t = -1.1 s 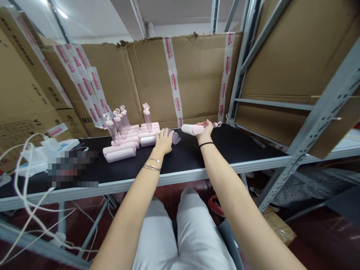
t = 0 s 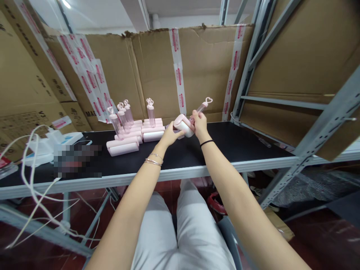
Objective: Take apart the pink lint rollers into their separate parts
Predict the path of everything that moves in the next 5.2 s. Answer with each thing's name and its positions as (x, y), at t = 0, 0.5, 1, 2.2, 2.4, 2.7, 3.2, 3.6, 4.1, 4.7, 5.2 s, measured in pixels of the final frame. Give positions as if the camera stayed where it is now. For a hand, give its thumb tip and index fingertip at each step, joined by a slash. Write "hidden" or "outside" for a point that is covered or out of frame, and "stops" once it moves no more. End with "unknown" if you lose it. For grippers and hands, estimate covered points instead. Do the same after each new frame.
pink lint roller frame with handle: (188, 122) (193, 125) (179, 126) (188, 130) (184, 137) (178, 138) (174, 133) (174, 132) (178, 135) (179, 134) (179, 132)
white adhesive roll: (184, 128) (188, 132) (174, 130) (193, 131) (189, 136) (182, 140) (178, 133) (180, 132) (193, 122) (189, 123) (188, 122)
left hand: (186, 133)/(181, 123) (178, 127)/(180, 128) (173, 119)/(168, 119) (165, 117)/(170, 117) (184, 125)/(185, 124) (183, 124)/(178, 125) (179, 125)/(175, 128) (173, 128)/(171, 130) (184, 129)/(180, 136) (185, 138)/(185, 122) (182, 135)/(184, 122)
right hand: (194, 110)/(195, 115) (197, 113)/(195, 117) (182, 122)/(180, 127) (187, 122)/(190, 120) (178, 134)/(181, 126) (171, 138)/(174, 123) (170, 141)/(171, 130) (176, 139)/(176, 132) (199, 110)/(198, 113) (197, 110)/(196, 113) (196, 112)/(195, 113)

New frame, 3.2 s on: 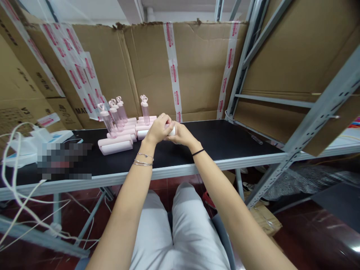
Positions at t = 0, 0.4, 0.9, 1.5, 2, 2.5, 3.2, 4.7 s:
small screwdriver: (256, 139) (256, 139) (256, 139) (256, 139) (256, 139) (256, 139) hidden (176, 130)
white adhesive roll: (173, 131) (174, 130) (188, 120) (184, 121) (183, 120) (183, 121) (180, 119) (164, 118)
left hand: (174, 123)/(169, 126) (168, 126)/(166, 128) (178, 127)/(175, 134) (179, 136)/(180, 120) (177, 133)/(179, 120) (179, 134)/(180, 121) (180, 130)/(176, 120) (171, 121)/(171, 126)
right hand: (164, 139)/(166, 128) (170, 137)/(171, 130) (194, 108)/(193, 111) (192, 108)/(191, 111) (190, 109)/(190, 111) (190, 110)/(190, 110) (255, 135)/(255, 133) (180, 131)/(178, 134)

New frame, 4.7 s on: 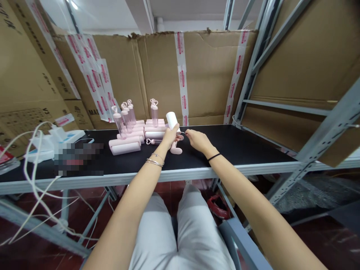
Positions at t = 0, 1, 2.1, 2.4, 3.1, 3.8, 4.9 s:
small screwdriver: (185, 133) (185, 137) (198, 126) (198, 127) (202, 128) hidden (191, 133)
pink lint roller frame with handle: (173, 138) (176, 139) (175, 138) (175, 138) (176, 138) (170, 140) (180, 131)
white adhesive roll: (172, 121) (176, 123) (185, 129) (186, 129) (187, 131) (192, 136) (191, 136)
round pink end cap: (180, 137) (181, 139) (187, 150) stops
round pink end cap: hidden hidden hidden hidden (196, 126) (202, 137) (202, 137)
left hand: (178, 124)/(178, 129) (182, 126)/(177, 130) (185, 138)/(180, 129) (184, 138)/(180, 130) (184, 140)/(181, 130) (181, 134)/(180, 132) (178, 131)/(181, 130)
right hand: (187, 135)/(185, 137) (189, 137)/(187, 140) (198, 127)/(194, 125) (198, 129)/(194, 127) (202, 129)/(198, 129) (199, 128)/(199, 134) (191, 133)/(189, 136)

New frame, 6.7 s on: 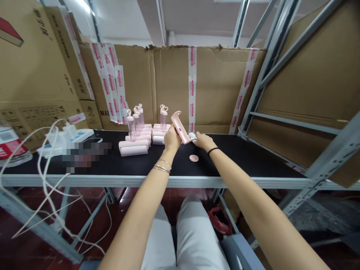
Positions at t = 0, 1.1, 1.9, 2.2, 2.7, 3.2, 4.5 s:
small screwdriver: hidden (199, 140) (198, 128) (194, 136) (193, 140) (192, 142) (193, 144)
pink lint roller frame with handle: (180, 128) (182, 130) (182, 130) (185, 133) (186, 137) (186, 140) (188, 142)
round pink end cap: (193, 158) (194, 144) hidden hidden hidden hidden hidden
right hand: (196, 142)/(196, 137) (199, 143)/(199, 143) (194, 130)/(196, 131) (195, 137)/(192, 142) (194, 141)/(193, 146) (194, 144)/(192, 146) (193, 146)/(193, 148)

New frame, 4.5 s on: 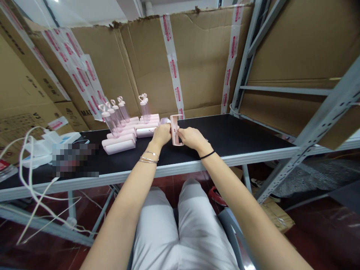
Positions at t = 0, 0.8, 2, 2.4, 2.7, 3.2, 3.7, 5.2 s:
small screwdriver: (179, 131) (185, 122) (189, 131) (189, 137) (188, 139) stops
pink lint roller frame with handle: (175, 130) (168, 123) (172, 124) (173, 125) (175, 126) (176, 128) (176, 126) (176, 130)
left hand: (173, 131)/(172, 131) (169, 125)/(170, 122) (173, 127)/(173, 125) unknown
right hand: (179, 133)/(180, 136) (186, 127)/(181, 116) (195, 135)/(193, 137) (193, 139)/(193, 144) (192, 140)/(193, 146) stops

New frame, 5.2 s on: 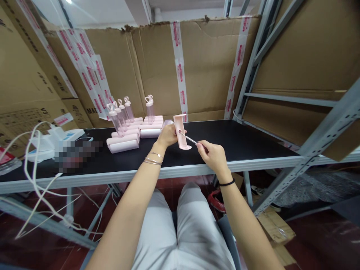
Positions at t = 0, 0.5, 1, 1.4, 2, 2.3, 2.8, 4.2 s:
small screwdriver: (195, 143) (196, 143) (196, 143) (198, 141) (199, 139) (202, 137) (199, 140) (200, 140)
pink lint roller frame with handle: (181, 132) (180, 132) (181, 133) (183, 130) (179, 123) (178, 121) (186, 126) (185, 125)
left hand: (184, 133)/(184, 133) (183, 134)/(184, 133) (182, 134)/(183, 133) (181, 133)/(186, 129) (183, 127)/(180, 119) (181, 127)/(179, 122) (183, 132)/(185, 127) (183, 129)/(180, 130)
right hand: (199, 145)/(196, 148) (200, 145)/(197, 150) (200, 145)/(198, 151) (201, 143)/(199, 149) (203, 142)/(200, 146) (208, 141)/(203, 144) (203, 142)/(201, 147) (204, 142)/(200, 147)

